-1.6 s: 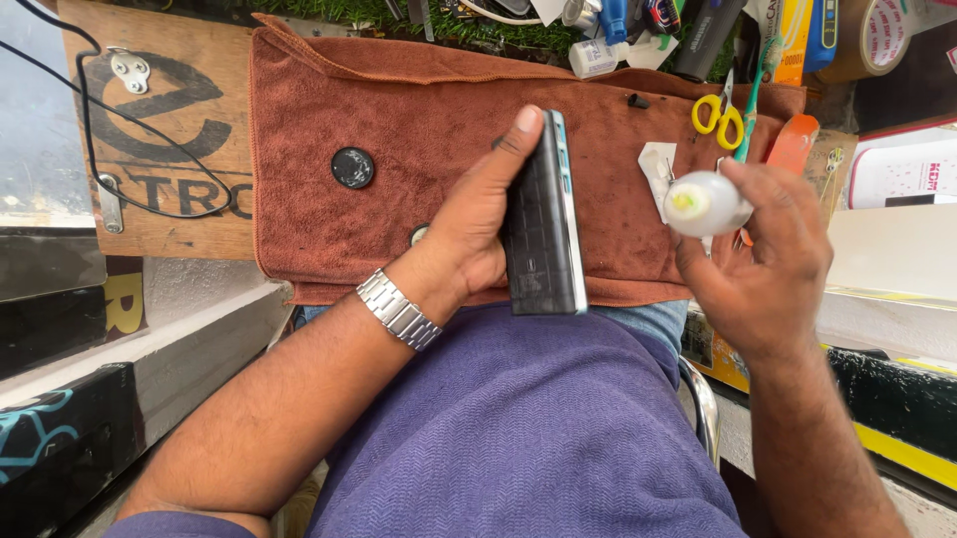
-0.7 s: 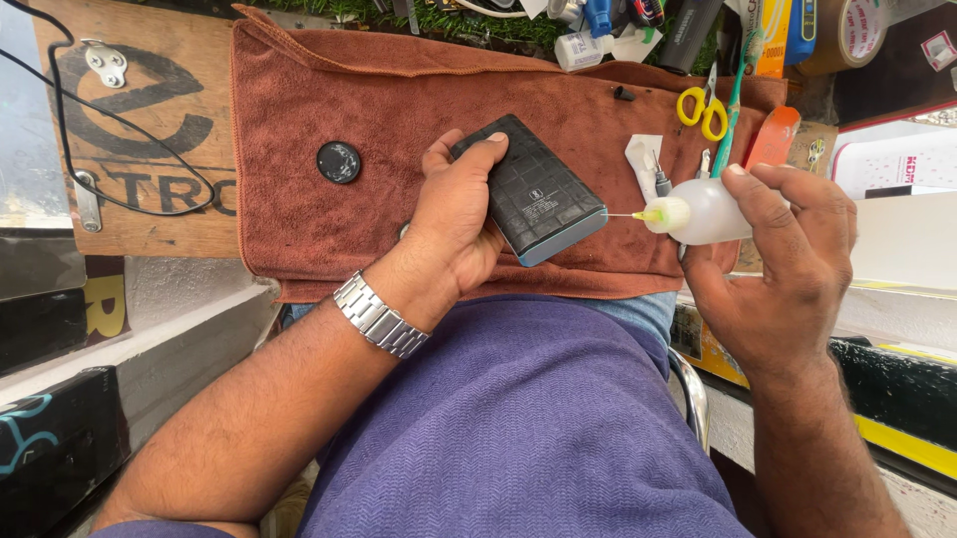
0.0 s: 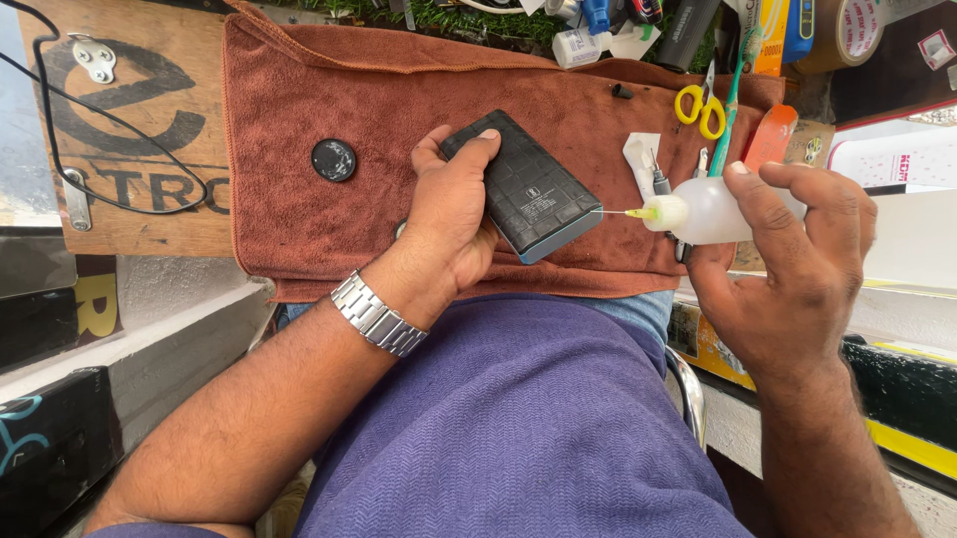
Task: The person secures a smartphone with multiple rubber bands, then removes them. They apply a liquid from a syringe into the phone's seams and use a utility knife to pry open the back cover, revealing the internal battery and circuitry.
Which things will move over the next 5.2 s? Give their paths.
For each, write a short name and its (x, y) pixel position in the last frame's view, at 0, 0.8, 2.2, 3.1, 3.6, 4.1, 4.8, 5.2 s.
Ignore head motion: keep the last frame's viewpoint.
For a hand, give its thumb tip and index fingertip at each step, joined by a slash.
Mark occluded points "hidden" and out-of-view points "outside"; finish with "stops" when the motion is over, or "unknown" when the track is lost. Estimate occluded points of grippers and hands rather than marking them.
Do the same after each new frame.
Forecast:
black and blue power bank: (523, 187) (519, 192) (522, 192) (521, 195) (509, 203) (503, 199) (520, 204) (519, 201)
black back cover: (519, 182) (516, 188) (519, 189) (518, 192) (507, 197) (500, 193) (517, 199) (516, 196)
needle-tip squeeze bottle: (715, 211) (723, 211) (681, 233) (667, 241) outside hidden hidden hidden
silver utility knife: (701, 164) (701, 164) (701, 164) (701, 164) (701, 164) (701, 164) (727, 209) (688, 238)
left hand: (491, 136)/(452, 126) (490, 139)/(451, 128) (488, 141)/(454, 133) (489, 145)/(455, 137) (492, 143)/(467, 133) (484, 145)/(511, 159) (488, 154)/(490, 162) (488, 152)/(486, 153)
right hand: (716, 230)/(730, 183) (722, 232)/(738, 185) (686, 263)/(687, 199) (670, 267)/(670, 209) (944, 96)/outside outside (726, 210)/(713, 181) (664, 235)/(618, 212)

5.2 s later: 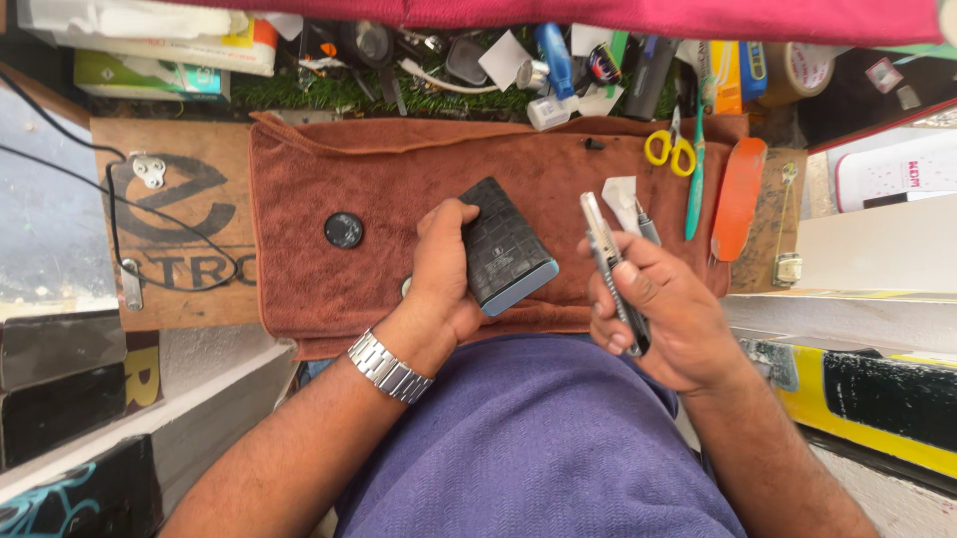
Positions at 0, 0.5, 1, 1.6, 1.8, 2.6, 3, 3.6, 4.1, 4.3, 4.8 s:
black and blue power bank: (505, 248) (504, 250) (520, 223) (561, 243) (553, 248) (553, 250) (552, 251) (556, 256) (560, 259) (557, 267) (548, 266)
black back cover: (502, 244) (501, 245) (517, 223) (547, 248) (542, 252) (543, 255) (541, 256) (545, 262) (548, 265) (543, 272) (538, 276)
silver utility knife: (613, 272) (636, 273) (677, 296) (632, 296) (694, 293) (633, 309) (627, 310) (638, 318) (664, 284) (656, 290) (611, 344)
left hand: (472, 209)/(473, 209) (475, 207)/(487, 212) (491, 184)/(477, 179) (575, 283)/(557, 184) (575, 280)/(542, 200) (574, 289)/(541, 210) (573, 291)/(543, 210) (566, 295)/(547, 220) (573, 298)/(545, 223) (566, 299)/(544, 227) (572, 308)/(542, 233)
right hand: (629, 267)/(589, 250) (643, 267)/(626, 223) (614, 275)/(624, 245) (574, 259)/(607, 245) (629, 256)/(644, 225) (584, 277)/(592, 251) (582, 280)/(588, 253) (580, 279)/(587, 261) (604, 267)/(601, 249) (598, 275)/(593, 256) (570, 303)/(572, 282)

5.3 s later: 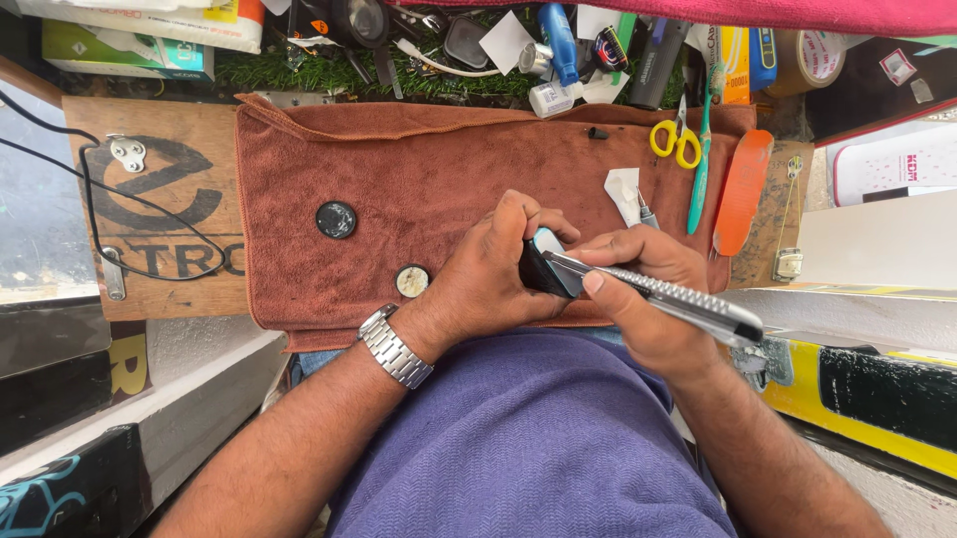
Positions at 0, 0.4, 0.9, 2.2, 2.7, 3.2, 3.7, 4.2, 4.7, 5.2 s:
black and blue power bank: (549, 262) (551, 260) (555, 261) (522, 212) (511, 225) (497, 218) (503, 223) stops
black back cover: (537, 271) (537, 269) (538, 268) (505, 223) (501, 231) stops
silver utility knife: (658, 296) (648, 331) (672, 319) (686, 275) (597, 251) (570, 274) (565, 296) (594, 251) (594, 255) (592, 320)
left hand: (573, 295)/(550, 227) (573, 301)/(554, 228) (576, 298)/(557, 224) (533, 213)/(502, 186) (484, 188)/(462, 165) (478, 176)/(456, 168) stops
right hand: (591, 277)/(587, 261) (586, 302)/(586, 280) (602, 299)/(599, 284) (633, 241)/(639, 220) (549, 233)/(559, 212) (524, 250)/(531, 232) (529, 264)/(537, 251) (541, 244)/(548, 234) (540, 242)/(547, 238) (548, 291)/(556, 277)

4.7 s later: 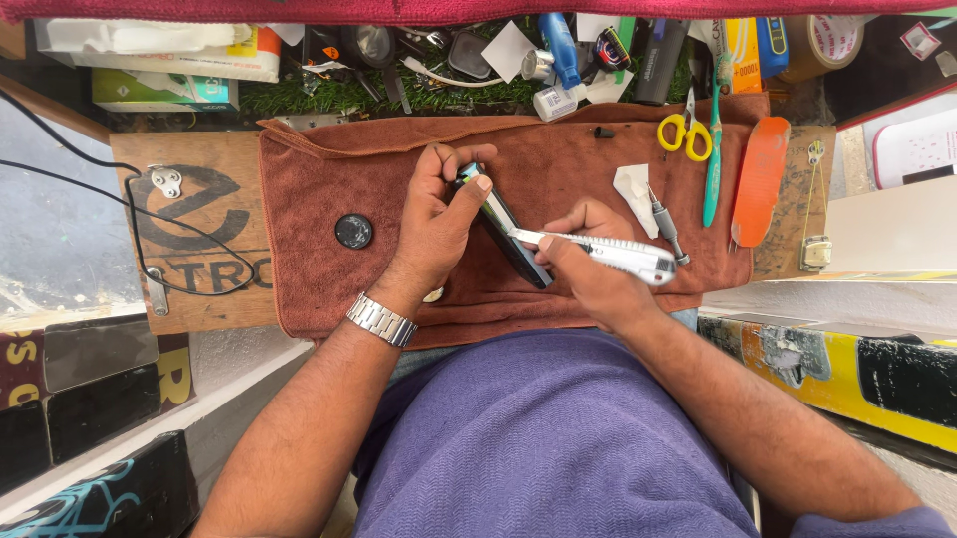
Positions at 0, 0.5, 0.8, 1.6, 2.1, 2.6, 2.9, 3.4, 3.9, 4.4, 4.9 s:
black and blue power bank: (508, 229) (508, 225) (509, 228) (511, 222) (524, 204) (525, 202) (531, 203) (532, 204) (526, 201) stops
black back cover: (501, 235) (500, 231) (500, 234) (489, 239) (481, 244) (475, 240) (477, 230) (485, 228) (436, 206) (453, 172) (440, 187)
silver utility knife: (598, 253) (599, 317) (613, 294) (607, 264) (608, 250) (588, 255) (582, 254) (572, 252) (582, 246) (620, 232) (615, 235)
left hand: (483, 181)/(457, 180) (483, 180)/(457, 176) (485, 179)/(457, 177) (495, 177)/(465, 173) (465, 196)/(477, 145) (463, 203)/(451, 151) (453, 188)/(440, 147) (461, 176)/(456, 149) (408, 165)/(392, 132) (472, 191)/(472, 153) (545, 254)/(531, 252)
right hand: (543, 243)/(551, 239) (554, 291)/(560, 277) (560, 283)/(567, 273) (567, 255)/(573, 235) (571, 239)/(577, 218) (536, 285)/(575, 216) (531, 286)/(570, 217) (534, 278)/(565, 215) (541, 272)/(578, 212) (581, 233)/(617, 195) (576, 236)/(611, 199)

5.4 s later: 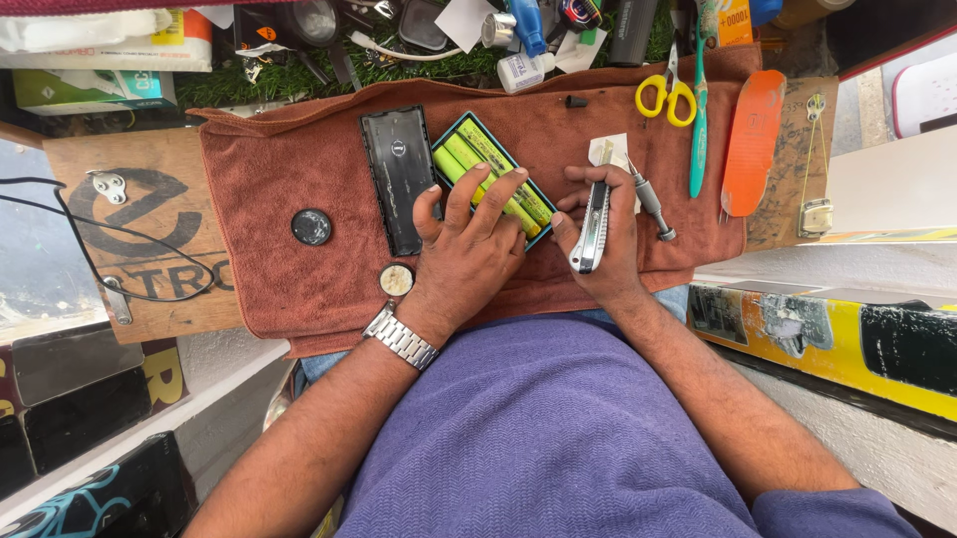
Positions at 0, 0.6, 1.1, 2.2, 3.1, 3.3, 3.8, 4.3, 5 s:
black and blue power bank: (492, 173) (499, 180) (495, 174) (487, 183) (497, 191) (494, 193) (498, 195) (505, 196) (513, 205)
black back cover: (401, 176) (401, 176) (401, 176) (390, 148) (367, 178) stops
silver utility knife: (594, 214) (585, 222) (580, 223) (537, 187) (583, 193) stops
left hand: (517, 229)/(503, 235) (505, 222)/(489, 219) (523, 238)/(507, 236) (429, 193)/(396, 122) (467, 225)/(474, 143) (476, 227)/(476, 150) (479, 226)/(475, 161) (486, 234)/(477, 166) (507, 243)/(489, 172)
right hand: (555, 217)/(588, 175) (555, 215)/(585, 174) (553, 213)/(583, 172) (570, 208)/(564, 171) (530, 243)/(548, 186) (534, 240)/(544, 176) (537, 239)/(545, 179) (550, 220)/(562, 168) (589, 205)/(595, 196)

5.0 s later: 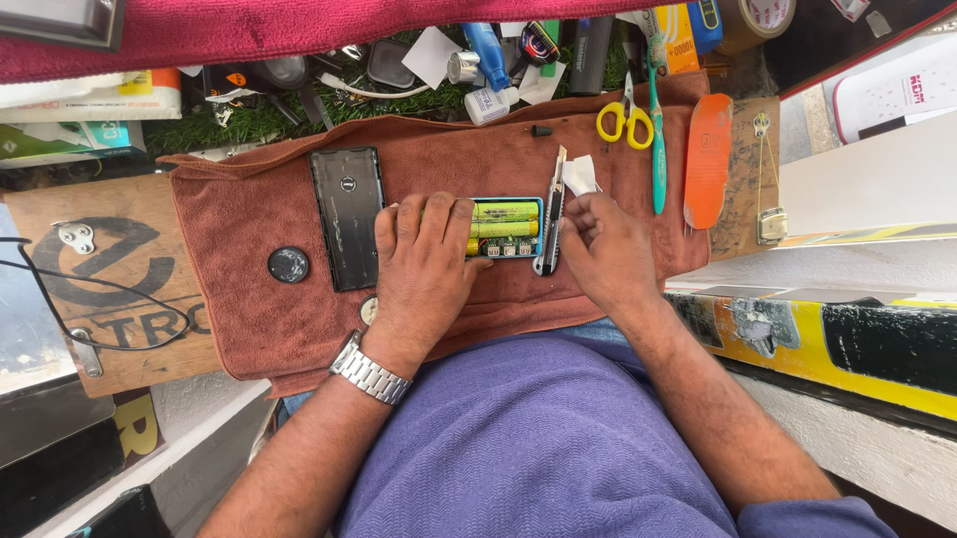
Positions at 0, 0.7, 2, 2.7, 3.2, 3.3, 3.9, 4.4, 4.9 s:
black and blue power bank: (490, 229) (490, 230) (491, 231) (495, 232) (489, 232) (488, 233) (477, 240) (467, 247) (462, 250)
gray precision screwdriver: (615, 217) (626, 210) (580, 184) (542, 145) (540, 150) (539, 152) (489, 179) (488, 184) (488, 194)
left hand: (487, 265)/(465, 199) (488, 268)/(475, 202) (487, 263)/(476, 205) (484, 264)/(479, 208) (487, 272)/(469, 201) (486, 272)/(467, 205) (482, 278)/(461, 211) (459, 281)/(448, 224) (451, 290)/(448, 222)
right hand: (563, 224)/(568, 215) (637, 233)/(641, 206) (560, 195)/(624, 140) (528, 162)/(546, 92) (522, 165)/(539, 100) (521, 164)/(540, 100) (477, 189)/(500, 120) (475, 190)/(497, 129) (476, 198)/(502, 138)

